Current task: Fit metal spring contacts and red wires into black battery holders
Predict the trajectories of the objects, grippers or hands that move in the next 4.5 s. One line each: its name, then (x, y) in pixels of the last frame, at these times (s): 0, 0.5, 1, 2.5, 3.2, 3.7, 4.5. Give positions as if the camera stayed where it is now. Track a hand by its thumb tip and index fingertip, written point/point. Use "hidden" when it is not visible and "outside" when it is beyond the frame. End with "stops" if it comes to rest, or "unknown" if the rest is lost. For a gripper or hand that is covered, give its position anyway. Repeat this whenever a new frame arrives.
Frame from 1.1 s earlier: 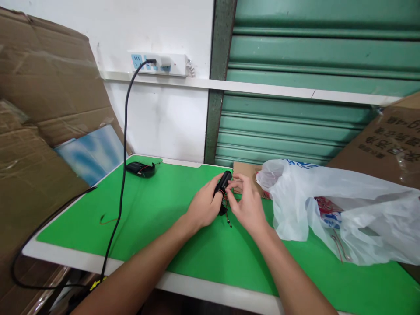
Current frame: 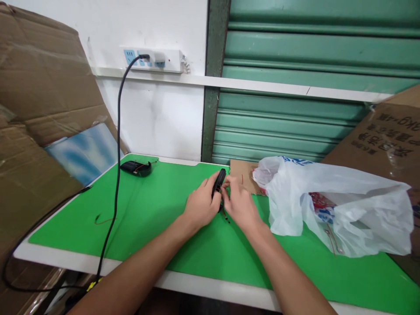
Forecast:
left hand: (217, 191)/(219, 173) (219, 194)/(223, 173) (221, 191)/(227, 177) (222, 187)/(225, 179) (221, 190)/(225, 182) stops
right hand: (224, 189)/(221, 182) (226, 191)/(221, 182) (228, 181)/(227, 175) (225, 189)/(228, 167) (224, 193)/(226, 172) stops

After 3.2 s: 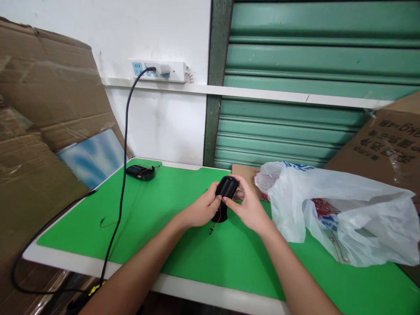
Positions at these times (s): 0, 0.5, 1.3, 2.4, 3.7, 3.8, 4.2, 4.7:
black battery holder with red wire: (224, 197) (224, 196) (225, 195) (199, 177) (209, 192) (210, 193) (212, 196) (213, 195)
small metal spring contact: hidden hidden hidden hidden (226, 201) (227, 201) (227, 194) (234, 188)
left hand: (223, 195)/(227, 187) (223, 195)/(227, 189) (223, 195)/(227, 188) (198, 172)/(202, 170) (210, 181)/(216, 189) (209, 181)/(217, 189) (211, 184)/(224, 192) (212, 183)/(226, 188)
right hand: (226, 198)/(228, 177) (224, 199)/(226, 179) (224, 198)/(227, 179) (230, 197)/(231, 197) (231, 202)/(229, 205) (231, 202)/(228, 204) (230, 193)/(230, 186) (233, 185)/(240, 179)

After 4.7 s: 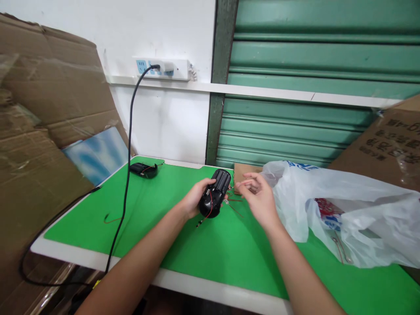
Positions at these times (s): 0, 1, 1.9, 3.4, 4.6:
small metal spring contact: (236, 186) (228, 186) (223, 190) stops
left hand: (214, 181)/(228, 187) (214, 174)/(228, 178) stops
right hand: (236, 183)/(243, 177) (228, 188)/(227, 190) stops

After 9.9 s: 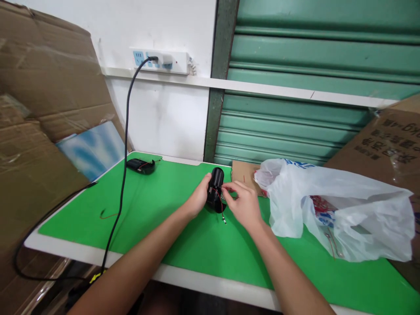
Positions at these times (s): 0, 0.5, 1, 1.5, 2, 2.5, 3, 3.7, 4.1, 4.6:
left hand: (212, 172)/(221, 179) (213, 170)/(224, 178) (213, 172)/(224, 178) (215, 170)/(226, 181) (215, 172)/(223, 180) (220, 185)/(222, 176) (221, 188)/(223, 176) (227, 193)/(224, 173) (227, 193)/(225, 169) (226, 195)/(229, 172)
right hand: (224, 189)/(221, 189) (224, 189)/(221, 189) (225, 189)/(222, 189) (226, 189)/(222, 189) (224, 189)/(221, 189) (224, 188)/(221, 186) (227, 188)/(227, 173) (226, 196)/(224, 182) (225, 196)/(222, 180) (223, 197)/(221, 183)

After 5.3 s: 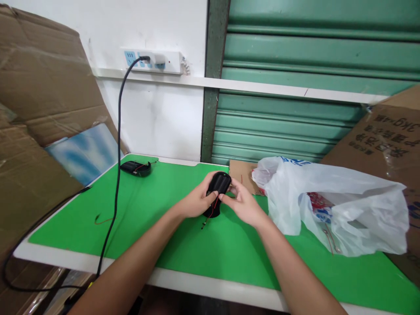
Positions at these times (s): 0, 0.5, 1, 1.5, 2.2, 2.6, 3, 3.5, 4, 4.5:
left hand: (222, 192)/(224, 173) (221, 192)/(223, 174) (224, 193)/(220, 170) (221, 190)/(221, 168) (221, 190)/(220, 168) (220, 191)/(219, 168) (216, 190)/(218, 166) (221, 189)/(216, 164) (223, 187)/(219, 165) (216, 190)/(219, 167)

